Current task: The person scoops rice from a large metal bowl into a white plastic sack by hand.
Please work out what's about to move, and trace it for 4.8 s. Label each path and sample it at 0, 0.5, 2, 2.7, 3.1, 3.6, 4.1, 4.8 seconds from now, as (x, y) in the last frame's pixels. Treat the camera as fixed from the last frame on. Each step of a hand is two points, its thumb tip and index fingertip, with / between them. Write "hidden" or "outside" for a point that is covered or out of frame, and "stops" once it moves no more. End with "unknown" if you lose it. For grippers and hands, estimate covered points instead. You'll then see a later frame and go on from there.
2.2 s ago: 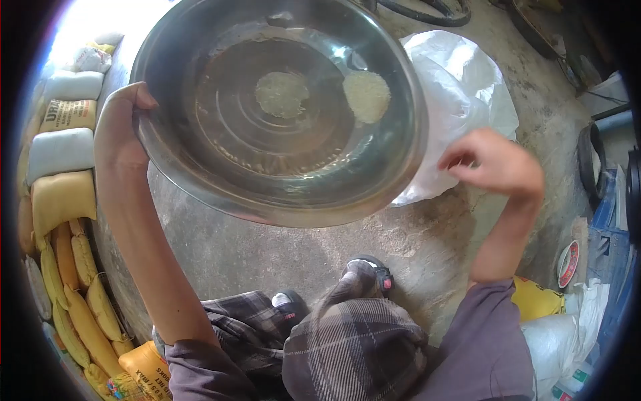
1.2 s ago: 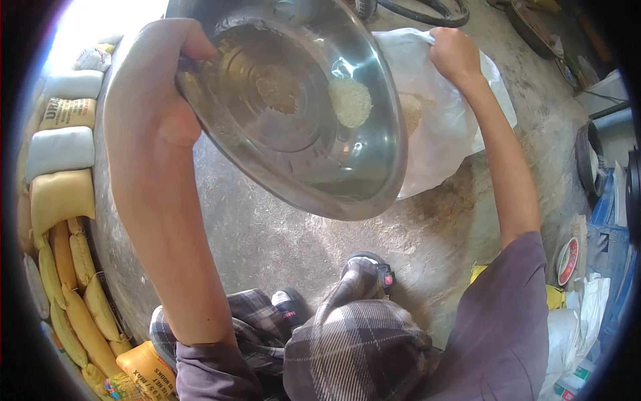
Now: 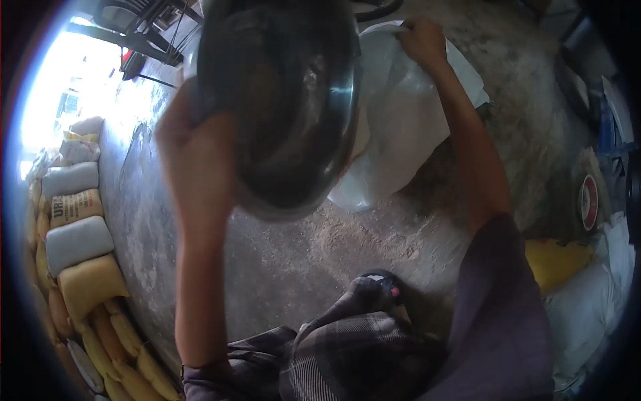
large metal bowl: (275, 105) (183, 198) (203, 215) stops
white plastic sack: (401, 115) (352, 127) (360, 93) hidden hidden hidden hidden hidden
left hand: (212, 126)/(226, 99) (167, 273)/(164, 270) (271, 100)/(279, 91) unknown
right hand: (398, 31)/(402, 29) (410, 105)/(448, 80) (465, 116)/(458, 116) unknown

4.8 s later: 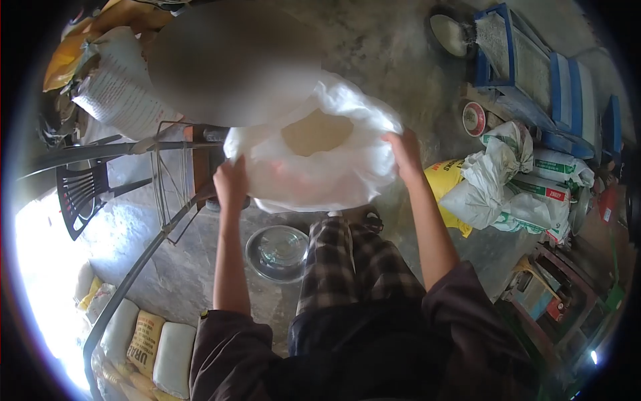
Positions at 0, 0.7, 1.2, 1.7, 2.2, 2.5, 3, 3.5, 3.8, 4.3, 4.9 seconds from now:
white plastic sack: (312, 148) (306, 147) (319, 155) (333, 179) (330, 172) (329, 168) (347, 153) (331, 158) (332, 158) (326, 168) (324, 158)
left hand: (240, 156)/(234, 164) (350, 215)/(350, 210) (284, 200)/(267, 208) (297, 245)/(294, 247) (355, 200)/(339, 198) (346, 211)/(328, 211) (329, 191)/(322, 190) (335, 197)/(326, 192) (328, 209)/(326, 205) (329, 239)/(328, 238) (295, 274)/(298, 275)
right hand: (383, 136)/(382, 133) (352, 127)/(362, 120) (375, 125)/(371, 125) (396, 169)/(392, 164) (347, 174)/(345, 164) (324, 184)/(327, 178) (314, 220)/(320, 218) (305, 239)/(312, 236) (308, 238)/(316, 234) (312, 237)/(300, 224) (347, 259)/(336, 244)

